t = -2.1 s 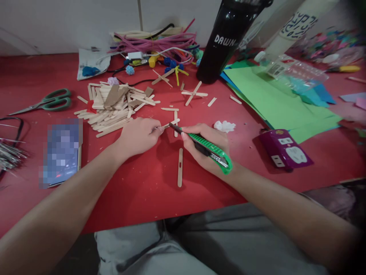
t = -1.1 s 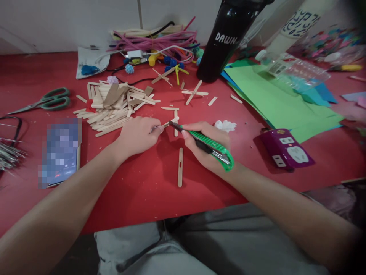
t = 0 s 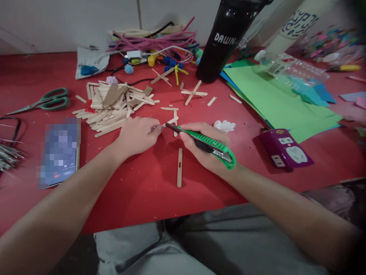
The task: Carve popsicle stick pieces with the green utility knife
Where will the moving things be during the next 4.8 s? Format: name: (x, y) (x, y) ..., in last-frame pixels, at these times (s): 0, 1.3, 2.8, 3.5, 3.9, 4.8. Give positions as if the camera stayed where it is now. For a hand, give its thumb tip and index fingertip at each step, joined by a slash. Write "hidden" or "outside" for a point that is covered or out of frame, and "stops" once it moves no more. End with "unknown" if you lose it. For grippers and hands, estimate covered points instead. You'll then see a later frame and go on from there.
green utility knife: (206, 143) (212, 134) (208, 134) (207, 134) (213, 129) (209, 132)
right hand: (184, 136)/(181, 131) (191, 131)/(188, 129) (187, 133)/(185, 129) (185, 132)/(183, 128) (194, 125)/(188, 125) (188, 129)/(185, 128)

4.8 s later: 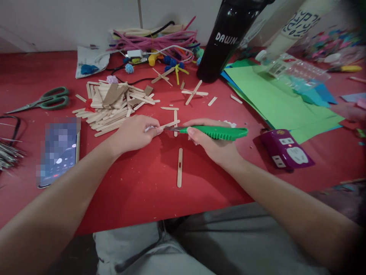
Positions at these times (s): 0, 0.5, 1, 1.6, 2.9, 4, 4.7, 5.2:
green utility knife: (209, 132) (208, 133) (213, 131) (212, 133) (212, 132) (216, 129) (211, 132) (209, 134)
right hand: (188, 129)/(185, 128) (186, 131)/(184, 128) (192, 127)/(187, 127) (190, 129)/(186, 127) (191, 128)/(187, 126) (196, 125)/(191, 125) (190, 129)/(186, 127) (187, 132)/(185, 129)

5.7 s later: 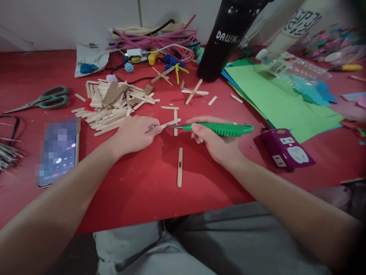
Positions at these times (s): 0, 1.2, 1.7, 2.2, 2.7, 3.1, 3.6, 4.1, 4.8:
green utility knife: (214, 129) (221, 127) (216, 134) (217, 132) (213, 137) (217, 136) (213, 137) (221, 138) (223, 132)
wooden popsicle stick: (166, 125) (165, 126) (165, 126) (164, 119) (167, 113) (175, 125) (162, 115) (164, 122) (163, 126)
left hand: (163, 128)/(157, 135) (163, 128)/(156, 136) (163, 128)/(156, 136) (159, 123)/(155, 128) (149, 116)/(151, 118) (154, 120)/(159, 119) (160, 127)/(152, 135) (160, 126)/(147, 138) (157, 128)/(148, 140)
right hand: (193, 125)/(189, 125) (190, 127)/(196, 137) (190, 127)/(186, 124) (191, 126)/(189, 121) (185, 134)/(184, 125) (189, 132)/(185, 128) (188, 132)/(185, 128) (189, 131)/(188, 134) (189, 129)/(188, 132)

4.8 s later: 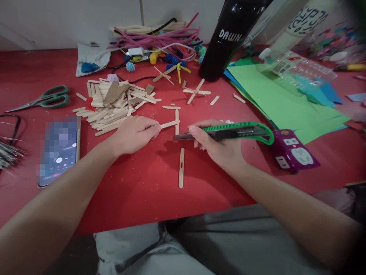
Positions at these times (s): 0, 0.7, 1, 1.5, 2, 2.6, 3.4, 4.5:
green utility knife: (226, 133) (221, 148) (215, 145) (213, 144) (212, 145) (212, 148) (212, 144) (216, 148)
right hand: (191, 129)/(190, 133) (189, 137)/(184, 135) (187, 135)/(180, 128) (183, 136)/(179, 129) (184, 135)/(177, 131) (185, 139)/(178, 133) (185, 135)/(179, 129) (185, 138)/(185, 130)

